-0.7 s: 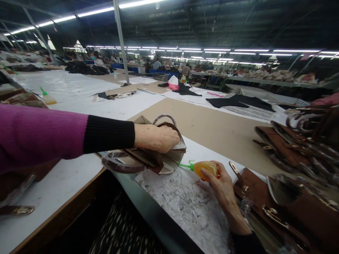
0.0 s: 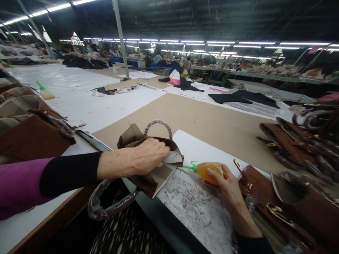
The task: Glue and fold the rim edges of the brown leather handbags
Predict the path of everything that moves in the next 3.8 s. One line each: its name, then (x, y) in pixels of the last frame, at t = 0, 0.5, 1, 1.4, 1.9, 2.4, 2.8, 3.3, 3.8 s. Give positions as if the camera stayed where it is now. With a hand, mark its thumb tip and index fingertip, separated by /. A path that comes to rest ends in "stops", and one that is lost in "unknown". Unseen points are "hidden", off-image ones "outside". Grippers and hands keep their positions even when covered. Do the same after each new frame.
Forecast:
amber glue bottle with green nozzle: (209, 172) (208, 175) (204, 178) (202, 183) (201, 191) (201, 204) (204, 204) (203, 210) (203, 210)
right hand: (209, 167)/(210, 165) (209, 170)/(208, 168) (204, 174)/(204, 171) (202, 179)/(202, 174) (200, 188)/(199, 181) (201, 199)/(199, 191) (204, 196)/(201, 192) (204, 200)/(199, 196) (202, 202)/(198, 198)

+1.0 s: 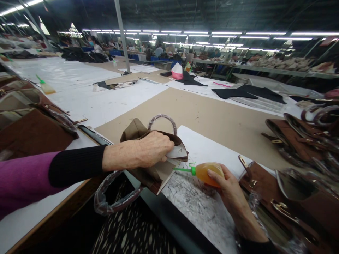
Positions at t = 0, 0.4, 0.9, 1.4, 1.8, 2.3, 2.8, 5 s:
brown leather handbag: (154, 159) (153, 161) (154, 162) (153, 163) (153, 162) (153, 162) (153, 161) (156, 143)
amber glue bottle with green nozzle: (209, 174) (206, 179) (205, 187) (206, 200) (208, 199) (208, 206) (207, 206) outside
left hand: (166, 157)/(166, 153) (165, 157)/(165, 153) (164, 158)/(165, 153) (164, 158)/(163, 153) (165, 158)/(163, 153) (164, 159)/(165, 152) (165, 157)/(164, 153) (168, 134)/(170, 129)
right hand: (209, 170)/(208, 167) (207, 175)/(206, 170) (205, 184)/(203, 177) (206, 195)/(204, 187) (210, 192)/(205, 187) (209, 196)/(204, 192) (207, 198)/(202, 193) outside/(334, 178)

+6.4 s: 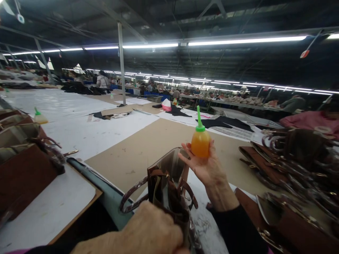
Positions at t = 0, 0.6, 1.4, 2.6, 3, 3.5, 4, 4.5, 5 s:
brown leather handbag: (168, 189) (171, 197) (172, 191) (180, 189) (183, 186) (156, 203) (153, 214) (154, 216) (154, 218)
amber glue bottle with green nozzle: (201, 143) (230, 145) (219, 159) (225, 162) (236, 167) (252, 204) (236, 196) (231, 196) (229, 199)
left hand: (187, 232)/(180, 228) (182, 186)/(180, 182) (175, 170)/(165, 158) (167, 164)/(165, 166) (173, 154)/(171, 159) (179, 168)/(175, 165) (178, 185)/(176, 179) (180, 187)/(183, 181) (186, 182)/(188, 178)
right hand: (212, 137)/(197, 140) (242, 142)/(224, 141) (230, 152)/(213, 152) (235, 151)/(219, 153) (250, 158)/(228, 159) (255, 197)/(248, 188) (236, 195)/(240, 182) (229, 199)/(234, 184) (228, 203)/(232, 189)

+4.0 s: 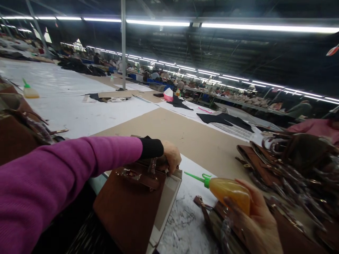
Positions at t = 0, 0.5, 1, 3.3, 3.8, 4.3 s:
brown leather handbag: (138, 202) (139, 204) (139, 205) hidden (140, 198) (154, 158)
amber glue bottle with green nozzle: (229, 195) (223, 194) (220, 198) (208, 243) (215, 241) (207, 198)
left hand: (168, 176)/(167, 170) (170, 178)/(174, 172) (177, 174)/(180, 170) unknown
right hand: (229, 195)/(235, 181) (221, 197)/(228, 182) (219, 201)/(225, 187) (205, 252)/(208, 223) (215, 240)/(213, 220) (208, 196)/(209, 187)

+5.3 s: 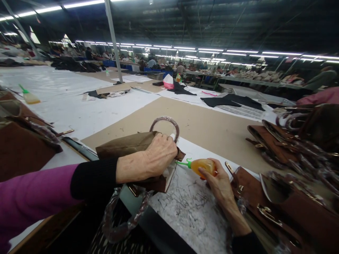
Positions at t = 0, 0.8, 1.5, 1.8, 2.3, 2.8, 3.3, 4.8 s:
brown leather handbag: (143, 159) (139, 166) stops
amber glue bottle with green nozzle: (202, 168) (204, 177) (203, 182) (203, 187) (203, 197) (204, 189) (204, 184) (205, 211)
left hand: (163, 156)/(166, 152) (161, 164)/(164, 159) (164, 166)/(164, 159) (163, 168)/(164, 159) (160, 164)/(164, 159) (162, 164)/(165, 159) (164, 165)/(165, 159) (163, 169)/(164, 160)
right hand: (200, 166)/(204, 161) (204, 173)/(205, 171) (203, 177)/(202, 175) (202, 182)/(201, 180) (202, 193)/(201, 188) (202, 186)/(204, 181) (202, 180)/(206, 177) (205, 202)/(200, 199)

